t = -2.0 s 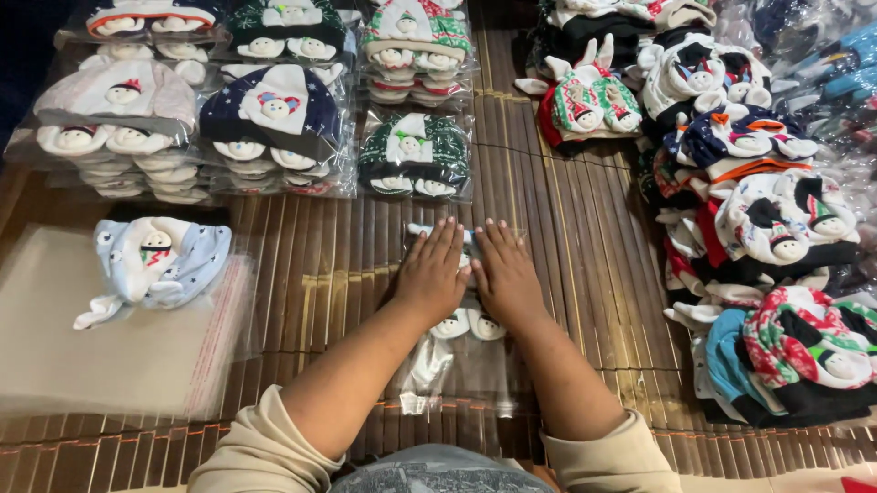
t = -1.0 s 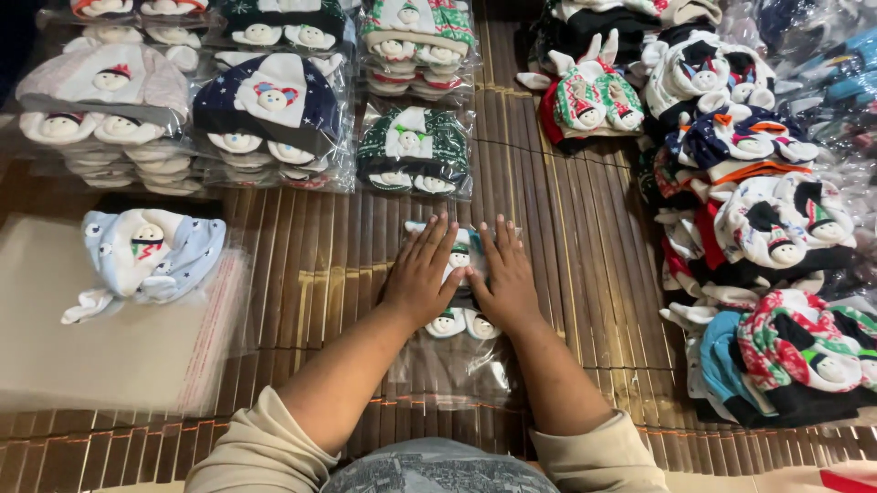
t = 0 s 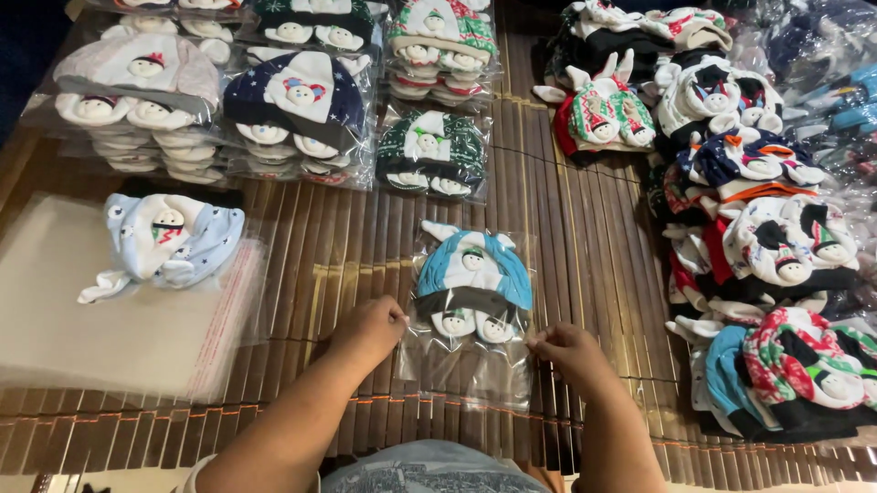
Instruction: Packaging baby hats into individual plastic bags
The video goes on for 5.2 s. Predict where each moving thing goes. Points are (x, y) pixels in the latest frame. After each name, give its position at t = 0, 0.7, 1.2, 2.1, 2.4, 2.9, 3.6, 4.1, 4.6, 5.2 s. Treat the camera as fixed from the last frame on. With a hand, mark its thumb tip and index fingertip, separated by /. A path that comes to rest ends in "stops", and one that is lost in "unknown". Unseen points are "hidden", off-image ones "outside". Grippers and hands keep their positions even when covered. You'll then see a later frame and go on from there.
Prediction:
bagged turquoise baby hat set: (473, 285) (473, 287) (475, 284) (480, 281) (490, 281) (490, 272) (487, 275) (490, 282) (487, 278) (492, 274)
left hand: (402, 323)/(397, 325) (406, 333)/(402, 335) (407, 326)/(409, 324) (411, 309)/(413, 308) (418, 305)/(413, 304) (423, 316)/(420, 312) (422, 300)/(416, 299) (429, 259)/(420, 264) (433, 247)/(426, 248) (490, 274)/(500, 226)
right hand: (535, 344)/(538, 341) (535, 350)/(535, 347) (545, 341)/(545, 338) (555, 331)/(554, 330) (565, 334)/(564, 331) (546, 337)/(546, 330) (542, 324)/(545, 326) (563, 282)/(564, 288) (554, 264)/(559, 273) (498, 266)/(510, 232)

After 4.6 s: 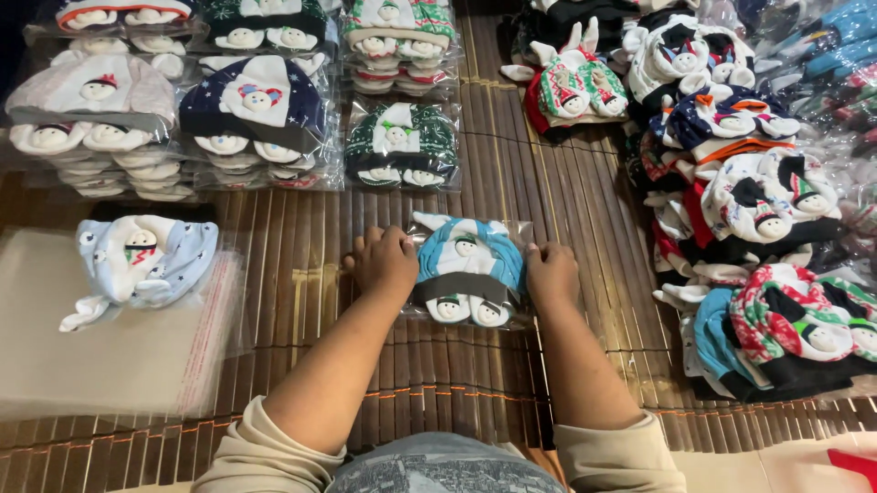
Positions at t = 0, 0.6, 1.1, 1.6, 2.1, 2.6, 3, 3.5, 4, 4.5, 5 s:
left hand: (409, 244)/(402, 246) (466, 265)/(471, 217) (461, 266)/(467, 222) (461, 265)/(463, 226) (461, 264)/(461, 225) (460, 262)/(462, 223) (460, 261)/(463, 223) (460, 251)/(447, 210) (439, 249)/(434, 213) (404, 232)/(423, 215) (388, 227)/(413, 227)
right hand: (532, 248)/(539, 257) (473, 256)/(481, 221) (469, 256)/(473, 225) (468, 255)/(471, 227) (469, 254)/(471, 226) (468, 253)/(472, 226) (467, 251)/(471, 223) (473, 243)/(480, 216) (509, 242)/(508, 218) (432, 325)/(433, 266) (449, 316)/(443, 277)

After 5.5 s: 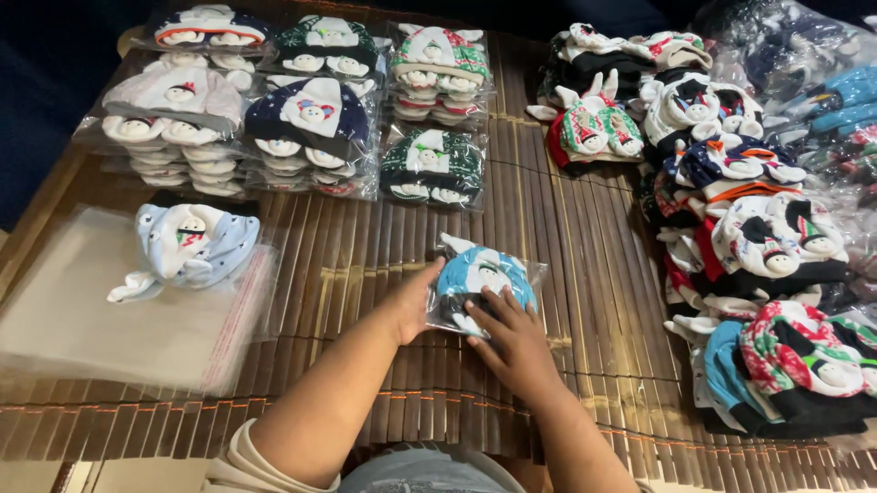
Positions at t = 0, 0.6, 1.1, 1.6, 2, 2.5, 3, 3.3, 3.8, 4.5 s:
bagged turquoise baby hat set: (484, 286) (498, 283) (492, 261) (460, 178) (446, 169) (438, 161) (440, 154) stops
left hand: (442, 255)/(457, 275) (461, 277)/(460, 253) (416, 262)/(410, 237) (412, 281)/(410, 253) (412, 287)/(411, 254) (412, 287)/(411, 252) stops
right hand: (469, 342)/(464, 306) (558, 301)/(559, 294) (533, 277)/(539, 261) (487, 182)/(499, 172) (475, 166)/(488, 164) (450, 181)/(484, 144) (446, 205)/(429, 177) (443, 206)/(433, 169) (613, 161)/(623, 174) (625, 144)/(627, 150)

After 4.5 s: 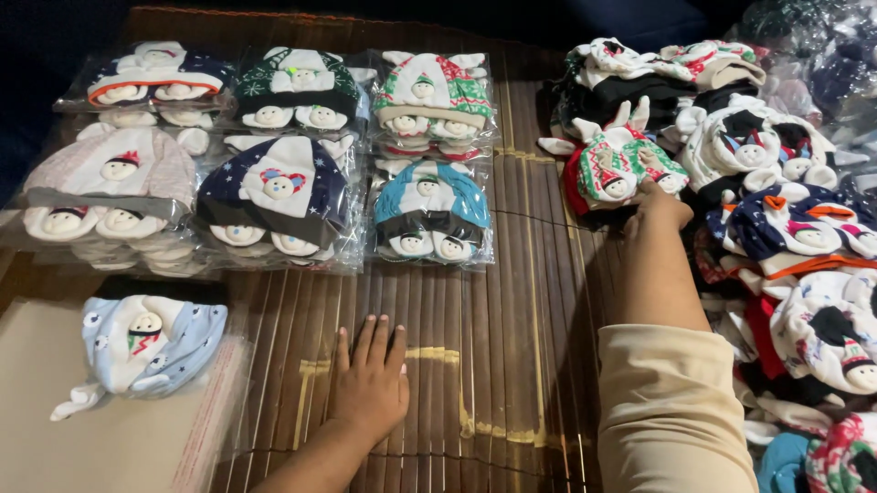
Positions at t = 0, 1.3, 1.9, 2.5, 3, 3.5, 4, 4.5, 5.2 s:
red-green patterned baby hat: (626, 160) (626, 153) (499, 324) (476, 378) (476, 378) (476, 378) (476, 378) (476, 378) (485, 371)
red-green snowman bootie: (608, 173) (607, 147) (479, 340) (447, 398) (445, 389) (389, 345) (390, 350) (384, 356) (384, 356)
red-green snowman bootie: (659, 168) (654, 158) (532, 328) (505, 388) (495, 386) (598, 346) (565, 353) stops
left hand: (401, 373)/(398, 328) (401, 370)/(396, 328) (400, 362)/(399, 326) (416, 387)/(421, 355) (446, 429)/(466, 386) (394, 370)/(398, 332) (389, 397)/(409, 352) (437, 432)/(451, 389) (470, 400)/(474, 381)
right hand: (650, 182)/(653, 188) (630, 161)/(652, 166) (505, 344)/(531, 342) (489, 467)/(500, 436) (488, 442)/(477, 398) (597, 391)/(613, 358) (556, 413)/(553, 368) (558, 409)/(553, 360) (568, 405)/(562, 366)

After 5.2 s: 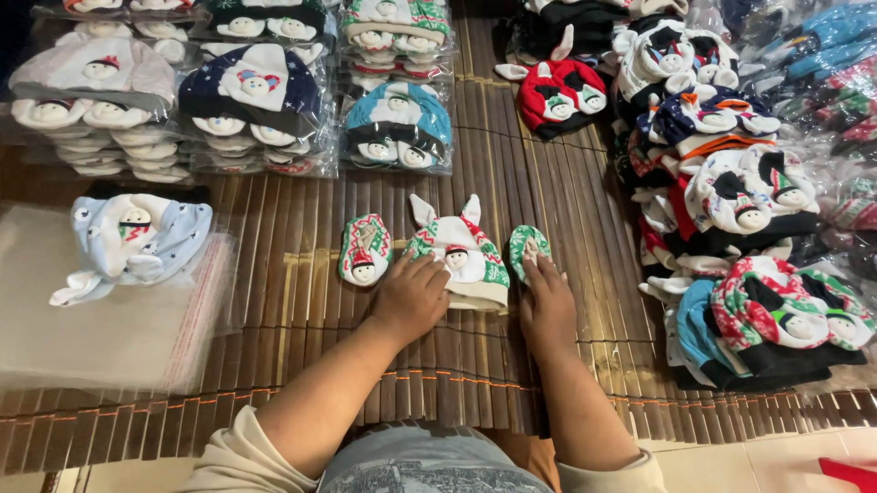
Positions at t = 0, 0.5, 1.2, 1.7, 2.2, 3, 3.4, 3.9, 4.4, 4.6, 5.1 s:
red-green snowman bootie: (364, 249) (364, 249) (364, 249) (364, 249) (364, 249) (364, 249) (364, 249) (364, 249) (375, 241) (377, 241) (467, 254)
red-green snowman bootie: (529, 253) (537, 268) (468, 317) (463, 305) (460, 294) (464, 297) stops
left hand: (443, 288)/(447, 272) (449, 287)/(450, 269) (442, 286)/(442, 274) (447, 287)/(447, 276) (447, 283)/(448, 280) (440, 284)/(451, 274) (454, 290)/(470, 272) (448, 289)/(466, 272) (474, 297)/(483, 273) (475, 297)/(483, 274) (445, 298)/(441, 283)
right hand: (529, 294)/(523, 259) (551, 293)/(563, 253) (474, 351)/(462, 325) (465, 330)/(467, 304) (469, 299)/(466, 294) (510, 300)/(500, 281) (499, 301)/(495, 289) (493, 292)/(486, 287) (367, 293)/(357, 258) (364, 272)/(358, 255) (502, 254)/(500, 236)

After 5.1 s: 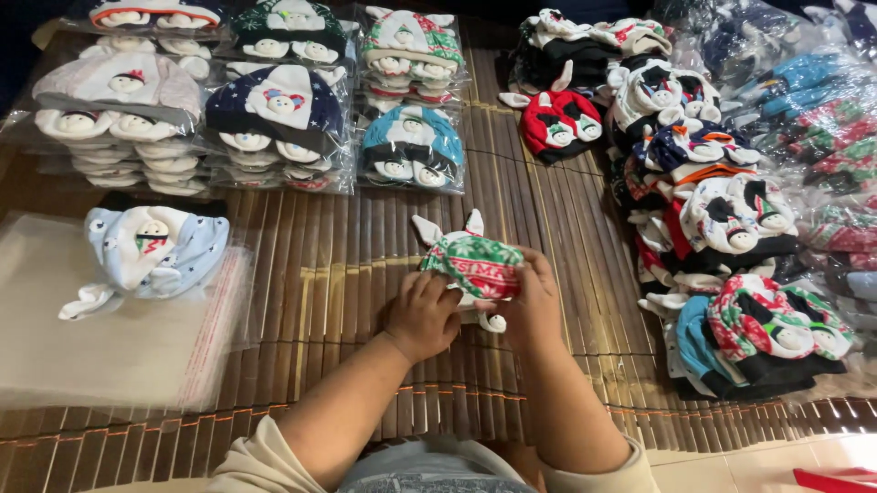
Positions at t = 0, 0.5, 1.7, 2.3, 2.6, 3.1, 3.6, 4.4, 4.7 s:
red-green snowman bootie: (484, 268) (477, 292) (453, 307) (451, 314) stops
left hand: (460, 311)/(458, 296) (445, 290)/(445, 282) (438, 297)/(443, 291) (436, 301)/(447, 296) (440, 299)/(447, 293) (427, 304)/(414, 277) (423, 302)/(427, 275) (437, 294)/(440, 287) (430, 310)/(446, 290)
right hand: (518, 269)/(516, 251) (486, 324)/(477, 303) (437, 318)/(436, 303) (481, 320)/(476, 305) (503, 312)/(504, 301) (498, 311)/(509, 287) (503, 305)/(511, 298) (510, 316)/(506, 301) (514, 326)/(503, 309)

